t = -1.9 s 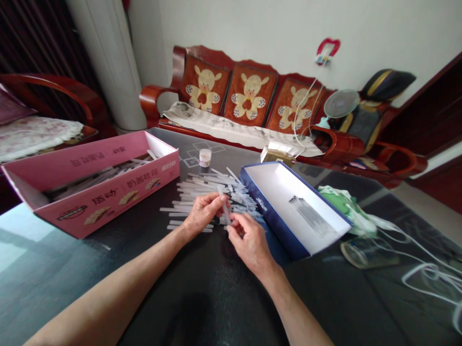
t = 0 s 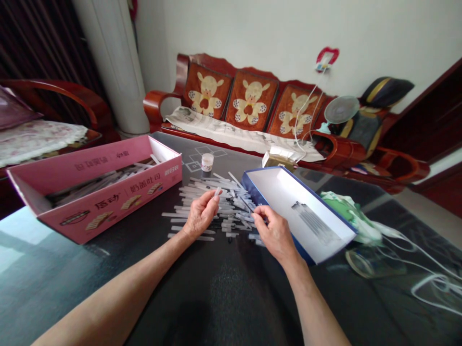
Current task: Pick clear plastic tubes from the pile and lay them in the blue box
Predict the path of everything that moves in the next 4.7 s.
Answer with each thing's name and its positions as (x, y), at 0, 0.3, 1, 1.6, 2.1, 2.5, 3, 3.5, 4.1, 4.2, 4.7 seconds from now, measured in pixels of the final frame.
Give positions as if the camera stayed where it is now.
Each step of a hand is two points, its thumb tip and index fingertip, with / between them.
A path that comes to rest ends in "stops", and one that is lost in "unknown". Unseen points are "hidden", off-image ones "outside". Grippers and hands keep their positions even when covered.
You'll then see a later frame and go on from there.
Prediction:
clear plastic tube: (215, 197) (222, 200) (229, 207) (236, 210) (236, 210) (230, 208) (231, 211) (235, 214) stops
thin pen refill: (250, 207) (258, 194) (253, 203) (246, 206) hidden hidden hidden hidden hidden hidden hidden
left hand: (219, 197)/(222, 192) (225, 206)/(228, 192) (231, 213)/(239, 204) (236, 216)/(242, 208) (235, 215)/(241, 203) (231, 212)/(237, 202) (234, 215)/(237, 208) (235, 220)/(241, 213) (234, 219)/(237, 215) stops
right hand: (256, 215)/(253, 212) (259, 203)/(258, 193) (274, 197)/(266, 198) (251, 204)/(250, 198) (246, 207)/(241, 207) (230, 238)/(233, 241) (244, 216)/(246, 218) (244, 216)/(240, 211) (241, 217)/(238, 212) (242, 216)/(239, 213) (243, 216)/(240, 218)

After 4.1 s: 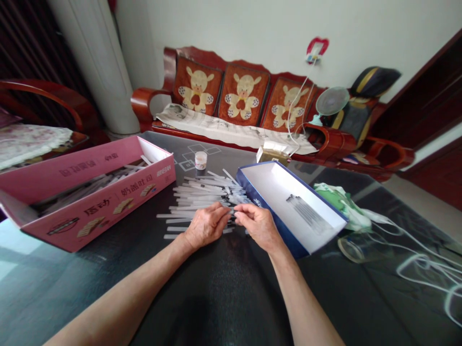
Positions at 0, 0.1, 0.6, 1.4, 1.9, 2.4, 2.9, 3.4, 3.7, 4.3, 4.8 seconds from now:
clear plastic tube: (228, 211) (228, 212) (229, 214) (231, 215) (231, 214) (230, 210) (212, 194) hidden hidden hidden (232, 218)
clear pen cap: hidden hidden hidden hidden hidden hidden hidden (256, 237) (257, 236) (258, 225) (245, 213)
left hand: (229, 216)/(232, 212) (229, 216)/(232, 212) (229, 217)/(232, 212) (230, 218)/(232, 213) (230, 219)/(232, 214) (230, 217)/(234, 212) (215, 193)/(217, 188) (224, 220)/(223, 214) (225, 222)/(224, 215) (232, 230)/(234, 222) (228, 223)/(230, 215)
right hand: (236, 214)/(233, 209) (236, 213)/(234, 210) (237, 213)/(235, 215) (240, 207)/(238, 221) (238, 208)/(237, 223) (235, 206)/(235, 223) (224, 212)/(217, 223) (265, 234)/(259, 232) (259, 239)/(254, 234) (260, 227)/(257, 219) (249, 211)/(248, 208)

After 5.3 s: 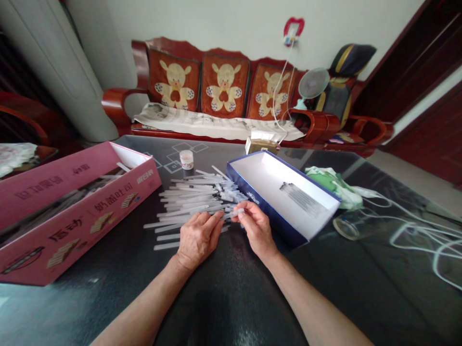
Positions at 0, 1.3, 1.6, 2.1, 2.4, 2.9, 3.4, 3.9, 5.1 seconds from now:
left hand: (221, 223)/(222, 213) (217, 220)/(222, 212) (216, 220)/(219, 204) (203, 216)/(205, 199) (191, 210)/(193, 195) (167, 202)/(170, 194) (204, 201)/(204, 202) (212, 213)/(212, 205) (202, 207)/(201, 201)
right hand: (239, 212)/(237, 209) (230, 219)/(225, 215) (232, 216)/(228, 213) (302, 209)/(299, 211) (285, 190)/(284, 191) (195, 243)/(196, 243) (219, 214)/(217, 215) (250, 216)/(246, 218) (229, 218)/(230, 221)

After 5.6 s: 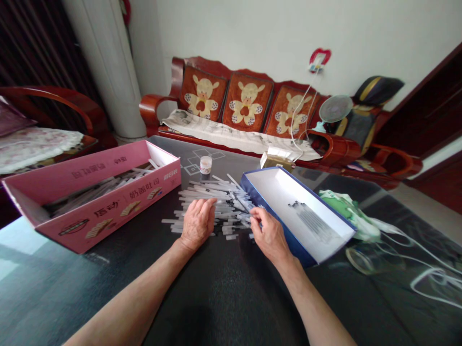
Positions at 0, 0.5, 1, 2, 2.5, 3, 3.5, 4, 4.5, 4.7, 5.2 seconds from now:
clear plastic tube: hidden hidden (226, 207) hidden hidden (229, 213) (230, 213) (231, 214) stops
thin pen refill: (249, 209) (247, 202) (237, 208) hidden hidden hidden hidden hidden hidden hidden hidden
left hand: (213, 208)/(217, 201) (216, 208)/(218, 202) (224, 214)/(227, 206) (217, 208)/(218, 201) (219, 210)/(219, 203) (226, 217)/(229, 209) (225, 218)/(232, 210) stops
right hand: (253, 217)/(249, 214) (266, 201)/(260, 200) (249, 206)/(246, 203) (228, 225)/(224, 226) (222, 229)/(219, 230) (233, 217)/(233, 213) (235, 216)/(232, 214) (235, 217)/(233, 215) (240, 214)/(237, 225) (238, 218)/(235, 216) (238, 220)/(235, 218)

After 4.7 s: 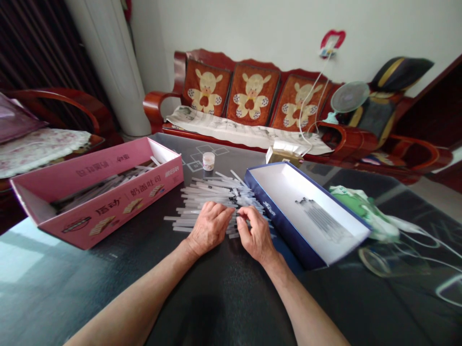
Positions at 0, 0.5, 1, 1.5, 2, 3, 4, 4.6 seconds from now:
clear plastic tube: (235, 213) (235, 214) (236, 214) (236, 214) (235, 209) (216, 193) (232, 209) (232, 211)
clear pen cap: hidden hidden hidden hidden hidden (239, 236) (239, 208) (238, 210)
left hand: (229, 218)/(236, 210) (229, 218)/(235, 210) (230, 219)/(237, 212) (231, 221)/(237, 214) (231, 217)/(236, 209) (218, 200)/(222, 194) (229, 217)/(232, 209) (230, 217)/(231, 217)
right hand: (241, 216)/(237, 214) (240, 218)/(237, 216) (241, 217)/(238, 218) (241, 214)/(239, 224) (242, 212)/(239, 221) (241, 239)/(238, 239) (243, 208)/(244, 204) (241, 210)/(240, 207)

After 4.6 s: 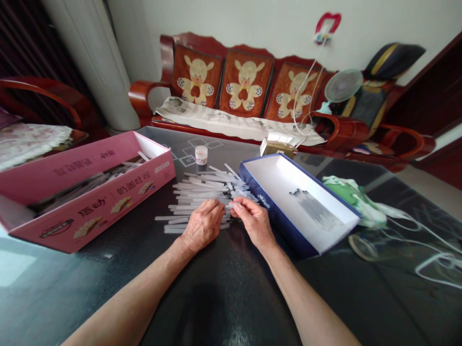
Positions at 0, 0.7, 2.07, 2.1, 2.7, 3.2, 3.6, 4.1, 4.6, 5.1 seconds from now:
clear plastic tube: hidden hidden hidden hidden hidden (213, 211) (193, 202) (193, 205) (222, 203) (228, 208)
thin pen refill: hidden hidden hidden hidden hidden hidden hidden (216, 220) (251, 202) (239, 202)
clear pen cap: (232, 205) (241, 199) hidden hidden hidden hidden hidden hidden hidden hidden
left hand: (224, 212)/(226, 212) (217, 204)/(220, 196) (193, 192)/(197, 183) (192, 192)/(195, 182) (193, 192)/(197, 183) (207, 195)/(207, 200) (189, 184)/(194, 182) (196, 187)/(201, 185) (224, 212)/(227, 197) (227, 214)/(233, 205)
right hand: (235, 205)/(234, 202) (244, 201)/(244, 198) (240, 213)/(239, 217) (229, 219)/(227, 223) (212, 233)/(213, 232) (231, 213)/(230, 213) (212, 225)/(209, 224) (216, 219)/(212, 218) (253, 198)/(251, 192) (247, 199)/(246, 195)

